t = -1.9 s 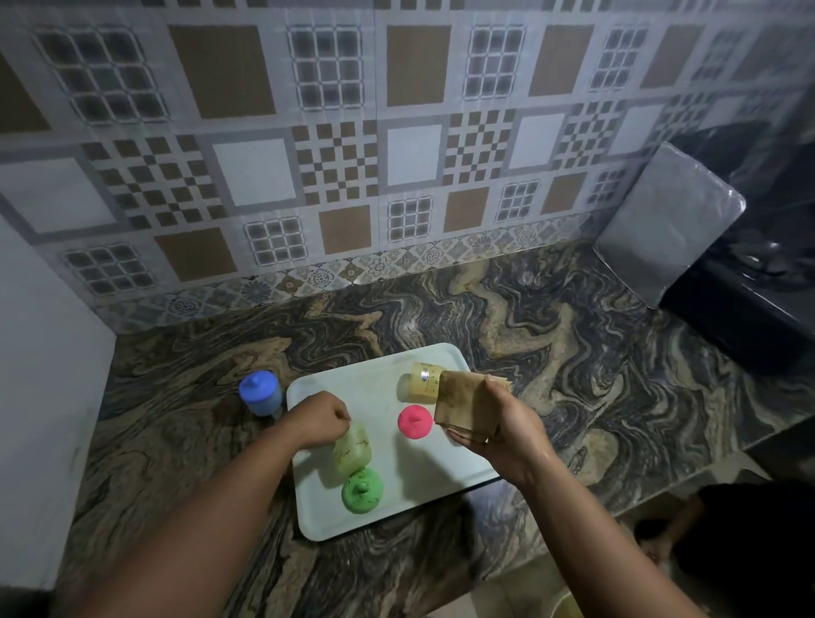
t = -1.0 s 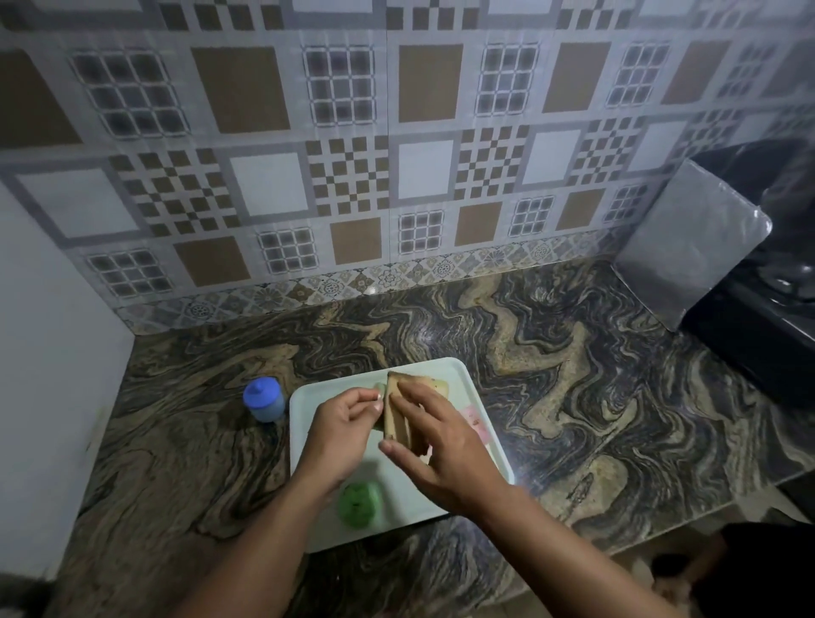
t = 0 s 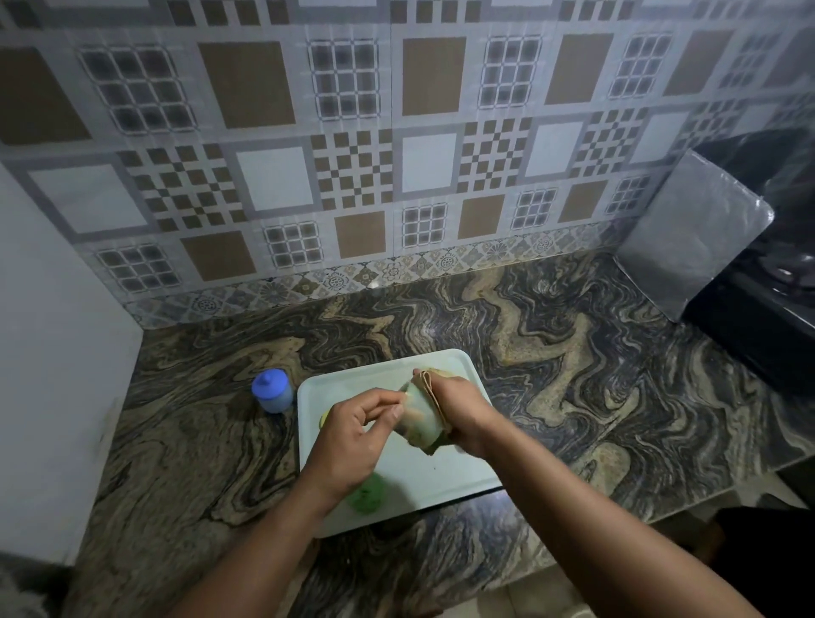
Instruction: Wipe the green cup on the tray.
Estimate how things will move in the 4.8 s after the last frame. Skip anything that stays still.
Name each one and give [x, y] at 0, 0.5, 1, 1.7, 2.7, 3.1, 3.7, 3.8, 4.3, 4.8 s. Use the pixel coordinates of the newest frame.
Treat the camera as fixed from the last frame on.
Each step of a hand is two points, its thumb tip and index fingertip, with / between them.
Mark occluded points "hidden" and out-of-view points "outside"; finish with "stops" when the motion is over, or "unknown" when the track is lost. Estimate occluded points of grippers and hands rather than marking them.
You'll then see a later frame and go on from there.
pale green cup: [418, 417] [385, 414] [347, 450] [331, 394] [345, 437] [345, 435] [342, 418] [332, 412] [332, 423] [331, 434]
folded brown cloth: [434, 403] [395, 409] [367, 432] [368, 401] [364, 429] [368, 431] [374, 433] [382, 413] [330, 432] [355, 428]
left hand: [397, 409]/[406, 402] [371, 413]/[384, 411] [342, 432]/[353, 430] [312, 386]/[316, 388] [337, 436]/[346, 433] [333, 443]/[344, 434] [322, 428]/[334, 422] [317, 420]/[327, 420] [315, 421]/[339, 411] [328, 443]/[343, 436]
right hand: [412, 370]/[403, 399] [401, 376]/[389, 381] [362, 395]/[346, 404] [389, 363]/[365, 378] [356, 383]/[347, 407] [366, 380]/[351, 386] [370, 368]/[347, 405] [404, 358]/[364, 391] [341, 405]/[345, 375] [363, 415]/[341, 401]

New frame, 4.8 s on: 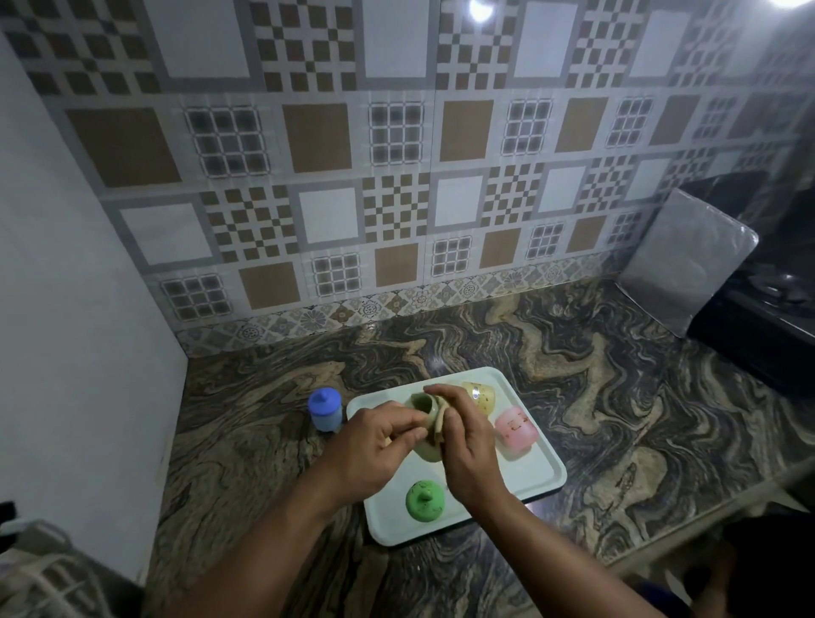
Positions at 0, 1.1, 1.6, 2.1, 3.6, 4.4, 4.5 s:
pale green cup: [424, 423] [420, 420] [392, 385] [422, 401] [411, 402] [336, 462] [333, 468]
folded brown cloth: [439, 420] [427, 405] [455, 404] [443, 424] [423, 417] [452, 418] [458, 421]
left hand: [424, 430]/[435, 425] [409, 419]/[421, 420] [381, 391]/[388, 390] [397, 408]/[409, 405] [403, 418]/[411, 409] [349, 470]/[328, 463] [346, 472]/[325, 470]
right hand: [447, 407]/[423, 398] [433, 381]/[419, 388] [491, 351]/[433, 381] [450, 374]/[418, 394] [434, 384]/[416, 365] [476, 388]/[449, 385] [479, 390]/[454, 388]

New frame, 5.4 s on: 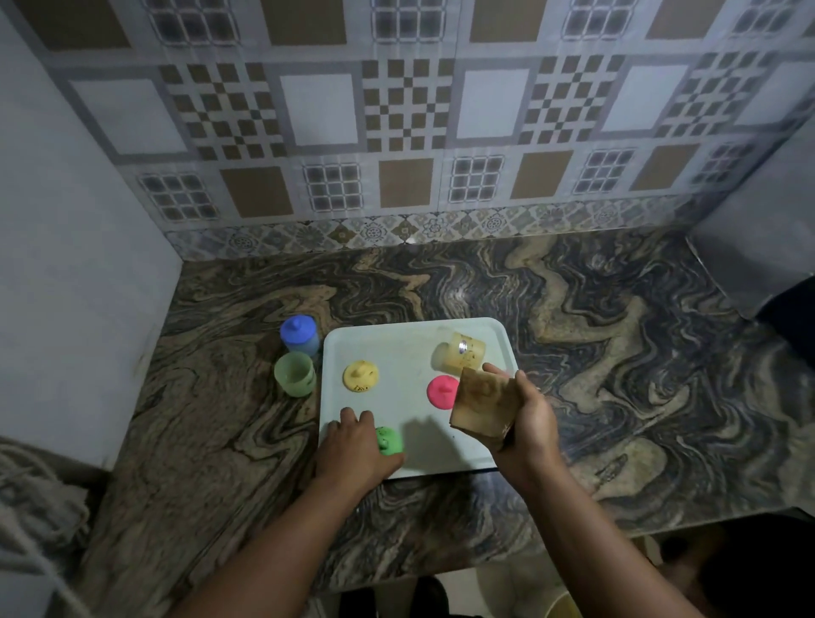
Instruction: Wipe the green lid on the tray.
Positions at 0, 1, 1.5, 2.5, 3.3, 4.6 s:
green lid with knob: [386, 441] [434, 425] [415, 384] [368, 358] [294, 359] [271, 346]
folded brown cloth: [484, 406] [456, 424] [443, 405] [402, 385] [338, 381] [347, 382]
left hand: [404, 456]/[370, 430] [415, 437]/[420, 424] [419, 398]/[421, 391] [376, 380]/[368, 390] [309, 370]/[322, 361] [281, 358]/[305, 344]
right hand: [517, 376]/[483, 371] [472, 389]/[433, 406] [431, 403]/[424, 377] [386, 377]/[387, 354] [324, 378]/[330, 346] [345, 379]/[340, 346]

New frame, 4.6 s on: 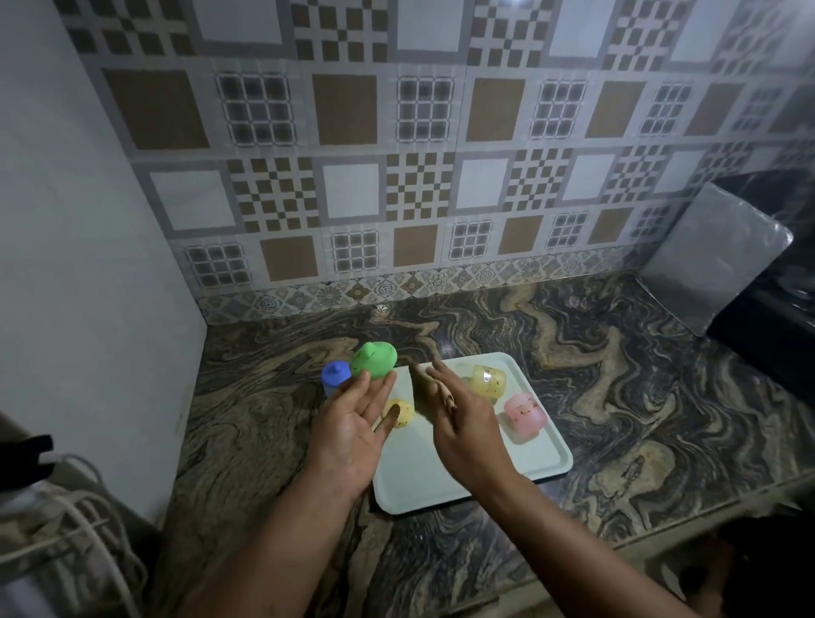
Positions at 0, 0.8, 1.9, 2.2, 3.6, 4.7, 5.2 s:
green lid with knob: [374, 359] [379, 373] [429, 387] [405, 373] [405, 383] [399, 379] [391, 383]
folded brown cloth: [430, 389] [403, 399] [448, 365] [462, 365] [437, 393] [439, 410] [442, 411]
left hand: [371, 376]/[382, 367] [388, 386]/[402, 377] [432, 408]/[431, 414] [396, 391]/[403, 381] [395, 386]/[404, 378] [397, 391]/[394, 372] [389, 392]/[383, 375]
right hand: [430, 385]/[419, 361] [391, 408]/[393, 365] [472, 364]/[442, 353] [483, 340]/[467, 326] [424, 393]/[425, 366] [428, 397]/[428, 382] [431, 402]/[429, 386]

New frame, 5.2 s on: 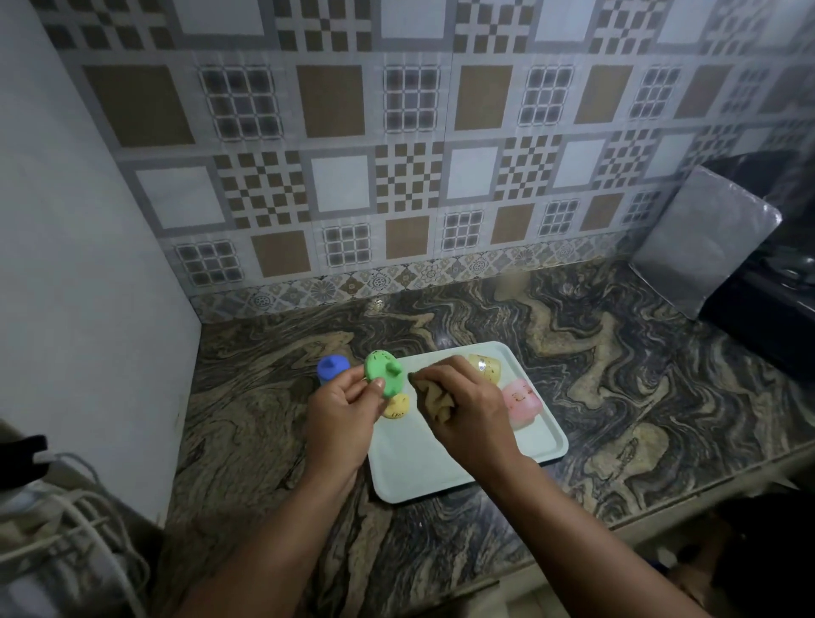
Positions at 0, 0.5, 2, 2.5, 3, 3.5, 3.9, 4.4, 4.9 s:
green lid with knob: [385, 373] [388, 380] [391, 399] [396, 386] [394, 380] [363, 362] [376, 361] [374, 362] [382, 364]
folded brown cloth: [436, 399] [446, 393] [431, 415] [428, 399] [424, 397] [420, 382] [415, 382] [427, 378] [441, 346]
left hand: [382, 382]/[376, 366] [384, 386]/[378, 372] [386, 391]/[390, 377] [393, 391]/[395, 369] [390, 386]/[386, 383] [359, 370]/[352, 363] [374, 370]/[368, 363] [370, 371]/[364, 363] [373, 377]/[369, 366]
right hand: [424, 391]/[422, 375] [428, 385]/[434, 378] [417, 404]/[412, 385] [417, 397]/[423, 387] [412, 393]/[422, 390] [408, 386]/[414, 379] [404, 379]/[408, 371] [416, 373]/[424, 368] [425, 333]/[428, 328]

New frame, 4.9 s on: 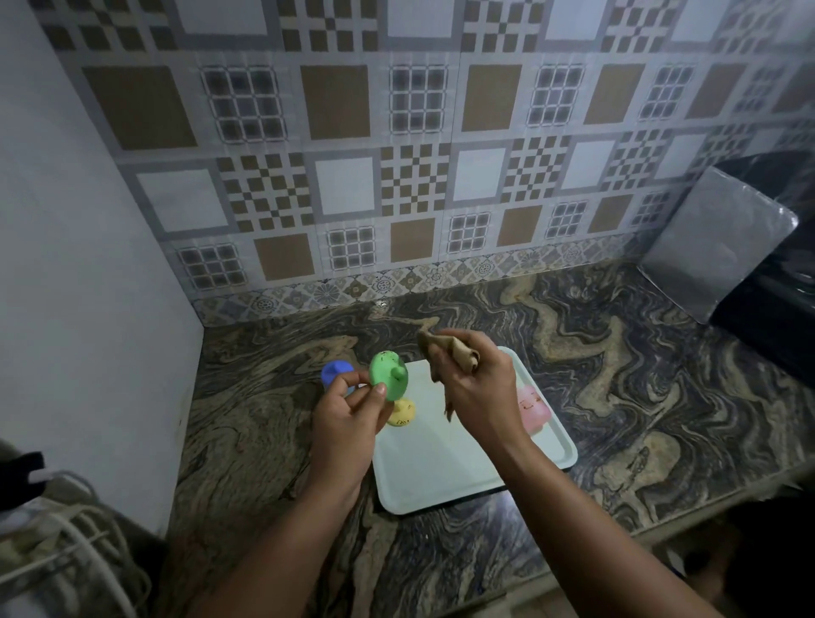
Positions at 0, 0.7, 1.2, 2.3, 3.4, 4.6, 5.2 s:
green lid with knob: [388, 375] [380, 383] [397, 383] [478, 369] [458, 351] [452, 356] [435, 343]
folded brown cloth: [450, 357] [401, 380] [416, 417] [482, 402] [481, 363] [473, 357] [490, 361]
left hand: [380, 388]/[375, 376] [379, 397]/[378, 387] [386, 399]/[386, 389] [471, 385]/[473, 375] [455, 351]/[467, 346] [454, 361]/[465, 354] [429, 350]/[427, 344]
right hand: [433, 343]/[437, 338] [401, 375]/[393, 350] [418, 364]/[402, 383] [492, 353]/[471, 377] [487, 383]/[466, 338] [490, 381]/[465, 345] [506, 369]/[483, 341]

